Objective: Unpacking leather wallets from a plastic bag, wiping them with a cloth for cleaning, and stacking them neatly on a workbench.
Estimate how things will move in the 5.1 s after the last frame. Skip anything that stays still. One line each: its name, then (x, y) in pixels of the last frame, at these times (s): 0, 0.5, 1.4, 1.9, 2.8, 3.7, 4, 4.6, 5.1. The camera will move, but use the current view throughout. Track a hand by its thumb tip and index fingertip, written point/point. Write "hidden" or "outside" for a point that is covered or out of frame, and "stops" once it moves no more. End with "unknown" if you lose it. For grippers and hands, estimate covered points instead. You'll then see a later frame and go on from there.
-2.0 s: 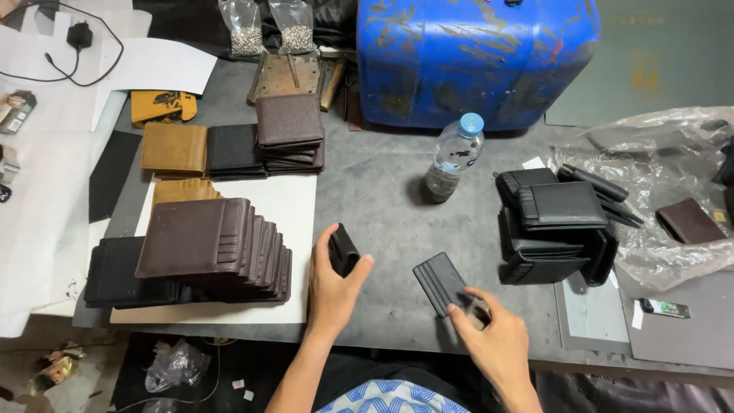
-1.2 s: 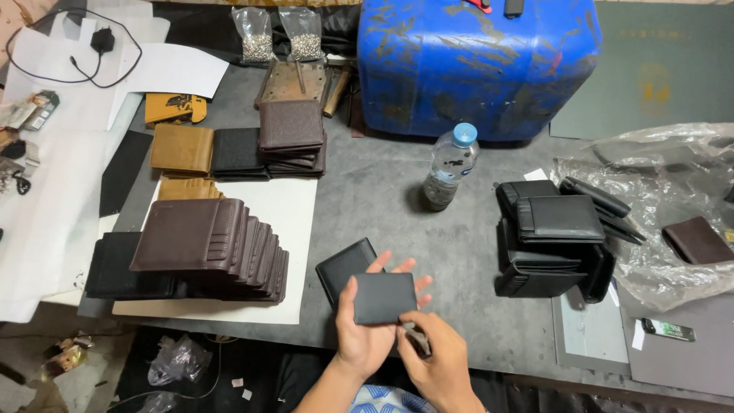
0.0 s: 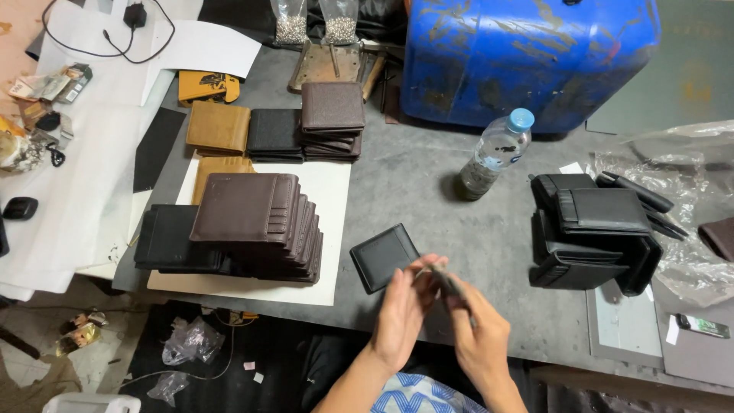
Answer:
black leather card holder: (448, 287) (415, 284) (395, 281) (382, 267) (451, 292) (423, 290) (425, 294) (419, 260) (412, 266)
small beige cloth: (442, 294) (461, 321) (420, 242) (432, 329) (480, 334) (448, 346) (453, 354) (427, 323) (427, 328)
left hand: (400, 270)/(435, 256) (396, 257)/(422, 239) (367, 258)/(417, 249) (351, 239)/(388, 221) (433, 292)/(422, 316) (381, 282)/(397, 290) (367, 280)/(377, 274) (350, 281)/(357, 275) (351, 279)/(358, 273)
right hand: (453, 303)/(449, 290) (466, 306)/(459, 306) (388, 303)/(399, 257) (444, 321)/(427, 326) (486, 281)/(476, 296) (450, 300)/(442, 317) (450, 308)/(452, 335) (439, 279)/(425, 295) (426, 289)/(415, 305)

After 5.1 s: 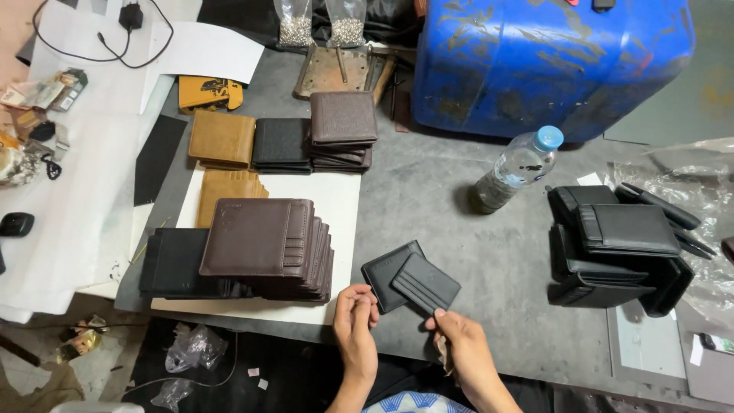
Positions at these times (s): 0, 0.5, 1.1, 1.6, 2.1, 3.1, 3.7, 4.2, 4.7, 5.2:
black leather card holder: (425, 285) (442, 278) (472, 244) (440, 300) (466, 307) (433, 295) (425, 296) (427, 309) (417, 298) (408, 291)
small beige cloth: (443, 350) (448, 352) (489, 331) (474, 311) (438, 267) (451, 295) (469, 303) (449, 298) (429, 325) (429, 334)
left hand: (363, 301)/(370, 293) (366, 299)/(369, 290) (410, 283)/(413, 265) (426, 283)/(406, 303) (465, 300)/(457, 263) (422, 288)/(428, 270) (410, 290)/(412, 272) (415, 288)/(425, 283) (389, 278)/(414, 256) (369, 279)/(399, 251)
right hand: (441, 308)/(429, 325) (453, 311)/(437, 324) (490, 282)/(469, 295) (495, 298)/(465, 292) (495, 306)/(449, 280) (461, 313)/(450, 281) (491, 304)/(478, 289) (447, 303)/(440, 290) (451, 336)/(428, 311) (445, 346)/(425, 320)

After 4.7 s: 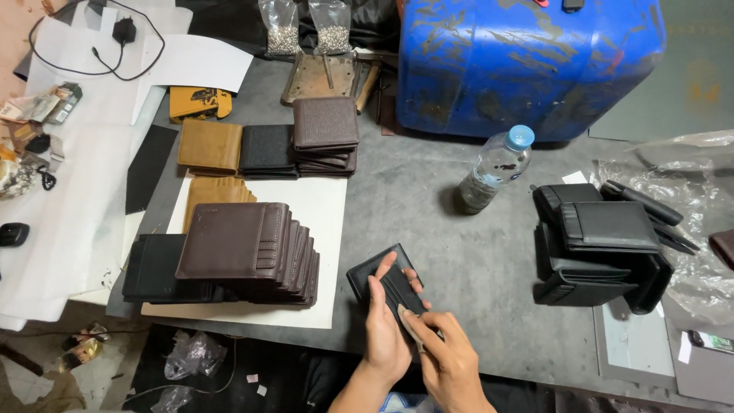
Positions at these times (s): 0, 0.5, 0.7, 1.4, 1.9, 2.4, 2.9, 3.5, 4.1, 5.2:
black leather card holder: (400, 298) (389, 290) (417, 291) (439, 327) (460, 302) (479, 303) (465, 299) (444, 314) (437, 291) (441, 279)
black leather bifold wallet: (376, 273) (376, 273) (376, 273) (376, 273) (395, 276) (427, 306) (395, 325) (364, 319) (400, 256) (426, 237)
small beige cloth: (411, 325) (410, 334) (406, 310) (452, 373) (486, 329) (512, 328) (465, 358) (483, 328) (467, 279) (485, 261)
left hand: (371, 278)/(398, 257) (349, 279)/(381, 251) (377, 296)/(419, 270) (412, 298)/(436, 287) (399, 301)/(387, 257) (429, 339)/(426, 273) (389, 302)/(371, 253) (304, 274)/(368, 253) (351, 231)/(410, 216) (378, 218)/(439, 214)
right hand: (433, 335)/(409, 310) (427, 345)/(406, 320) (425, 323)/(406, 297) (446, 338)/(438, 338) (468, 327)/(466, 313) (494, 307)/(496, 295) (473, 305)/(475, 294) (457, 320)/(464, 300) (453, 279)/(462, 267) (474, 264)/(475, 241)

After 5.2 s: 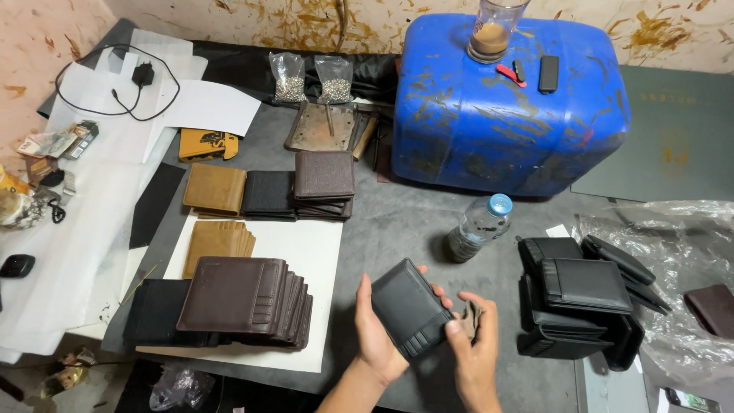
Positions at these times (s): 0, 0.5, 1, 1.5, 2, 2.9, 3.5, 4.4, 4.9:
black leather card holder: (424, 337) (419, 351) hidden hidden hidden outside (181, 333) hidden hidden
black leather bifold wallet: (408, 306) (398, 327) (435, 344) (403, 338) (386, 352) outside (122, 331) (149, 301) (148, 311)
small beige cloth: (468, 318) (452, 336) (429, 401) (464, 371) (392, 336) outside outside outside (246, 372)
left hand: (368, 275)/(425, 274) (369, 303)/(404, 285) (408, 335)/(386, 303) (380, 316)/(407, 302) (372, 341)/(397, 311) outside (108, 361)/(100, 329) (137, 328)/(130, 301) (130, 347)/(125, 317)
right hand: (457, 321)/(460, 297) (440, 336)/(448, 316) (432, 354)/(429, 343) (464, 367)/(458, 343) (365, 392)/(390, 315) outside (202, 364)/(189, 367) (207, 345)/(196, 344) (234, 371)/(227, 366)

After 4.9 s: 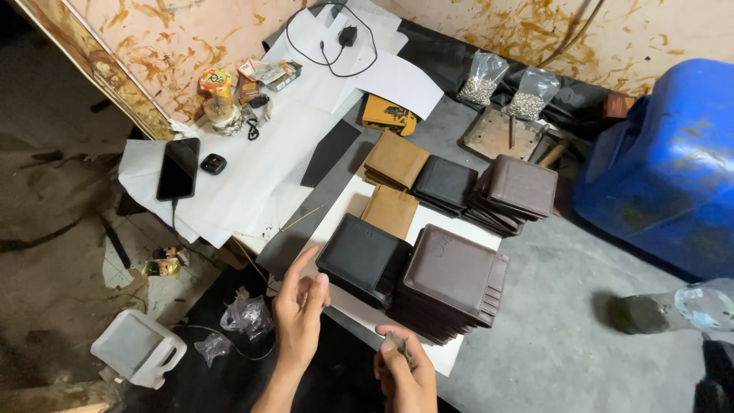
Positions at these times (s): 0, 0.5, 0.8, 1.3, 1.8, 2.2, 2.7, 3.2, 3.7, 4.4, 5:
small beige cloth: (395, 346) (488, 407) outside outside outside outside hidden hidden hidden outside outside
black leather bifold wallet: outside outside outside outside outside outside (613, 412) (609, 409) (581, 392) (580, 393) (569, 404)
left hand: (322, 279)/(318, 249) (371, 355)/(378, 342) (479, 394)/(488, 395) outside outside (626, 412)/outside (586, 389)/(616, 386) (558, 386)/(601, 409) (546, 371)/(599, 405) (555, 381)/(569, 353) (577, 410)/(561, 351)
right hand: (386, 340)/(375, 332) (484, 411)/(472, 384) outside outside outside outside outside/(573, 403) outside/(581, 383) outside/(554, 397) outside outside

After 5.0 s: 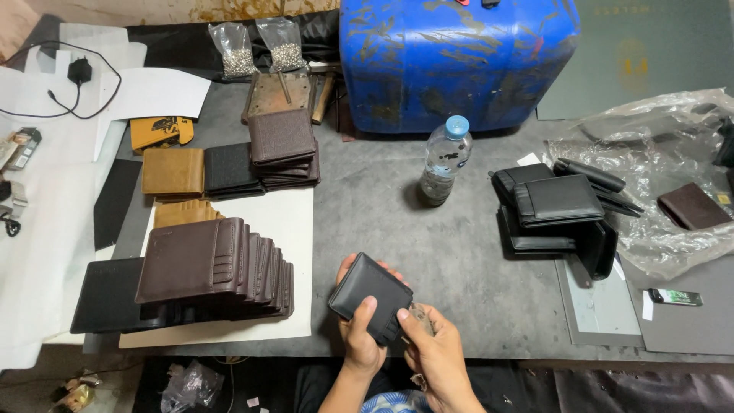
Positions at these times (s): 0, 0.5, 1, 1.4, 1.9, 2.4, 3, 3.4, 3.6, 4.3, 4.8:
small beige cloth: (420, 325) (443, 331) (497, 303) (401, 289) (394, 317) (417, 298) (419, 283) (425, 280) (404, 291) (385, 330) (450, 307)
black leather bifold wallet: (370, 297) (360, 286) (367, 271) (374, 280) (376, 286) (377, 289) (378, 280) (404, 287) (393, 293) (382, 295) (407, 312)
black leather card holder: (392, 325) (404, 318) (471, 275) stops
left hand: (372, 299)/(358, 257) (341, 273)/(340, 244) (331, 253)/(347, 234) (346, 264)/(360, 247) (345, 269)/(363, 247) (344, 273)/(361, 249) (346, 273)/(355, 244) (369, 267)/(392, 251) (361, 262)/(395, 242) (342, 270)/(383, 247) (392, 295)/(418, 262)
right hand: (404, 309)/(405, 313) (427, 323)/(440, 333) (504, 315)/(504, 280) (401, 316)/(393, 295) (398, 332)/(391, 313) (424, 298)/(417, 286) (423, 291)/(420, 271) (413, 315)/(411, 295) (391, 341)/(395, 302) (384, 370)/(373, 343) (466, 312)/(448, 271)

